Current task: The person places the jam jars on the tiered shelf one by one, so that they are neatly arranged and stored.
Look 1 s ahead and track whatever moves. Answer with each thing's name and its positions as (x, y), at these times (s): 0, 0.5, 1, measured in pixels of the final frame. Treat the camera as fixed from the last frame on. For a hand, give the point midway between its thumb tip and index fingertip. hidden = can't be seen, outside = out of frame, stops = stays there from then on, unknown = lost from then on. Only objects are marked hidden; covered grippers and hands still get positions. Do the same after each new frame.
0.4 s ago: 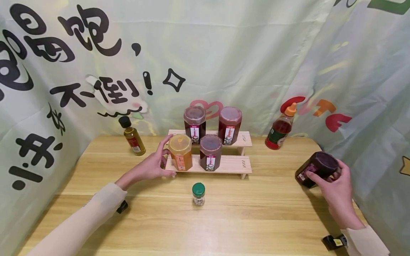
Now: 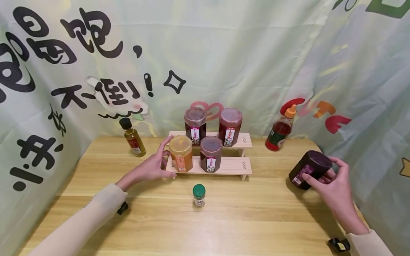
dark purple jam jar: (310, 170) (290, 168) (265, 165)
right hand: (322, 167) (300, 164) (273, 161)

